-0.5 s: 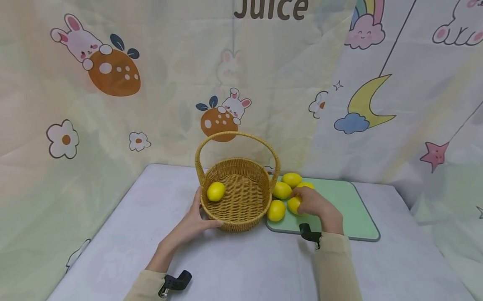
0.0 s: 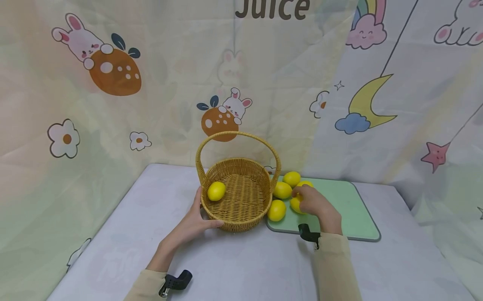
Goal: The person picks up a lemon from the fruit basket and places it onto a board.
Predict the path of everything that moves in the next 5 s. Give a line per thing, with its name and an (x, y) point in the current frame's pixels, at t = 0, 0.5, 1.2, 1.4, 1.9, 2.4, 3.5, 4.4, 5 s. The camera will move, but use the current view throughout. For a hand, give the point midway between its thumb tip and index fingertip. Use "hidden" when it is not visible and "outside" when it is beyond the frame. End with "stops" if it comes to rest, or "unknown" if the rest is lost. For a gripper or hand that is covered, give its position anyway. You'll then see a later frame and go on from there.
yellow lemon: (217, 191) (217, 191) (217, 191) (217, 191) (217, 191) (215, 192) (226, 211) (238, 204) (260, 202)
right hand: (300, 202) (301, 198) (267, 196) (255, 196) (233, 197) (218, 197) (226, 210) (236, 206) (258, 205)

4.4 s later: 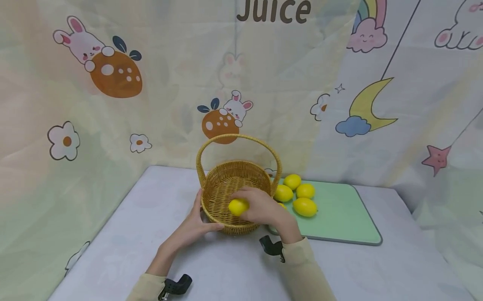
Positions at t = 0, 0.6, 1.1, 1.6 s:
yellow lemon: (239, 207) (261, 205) (284, 204) (298, 216)
right hand: (237, 209) (259, 208) (284, 205) (301, 217)

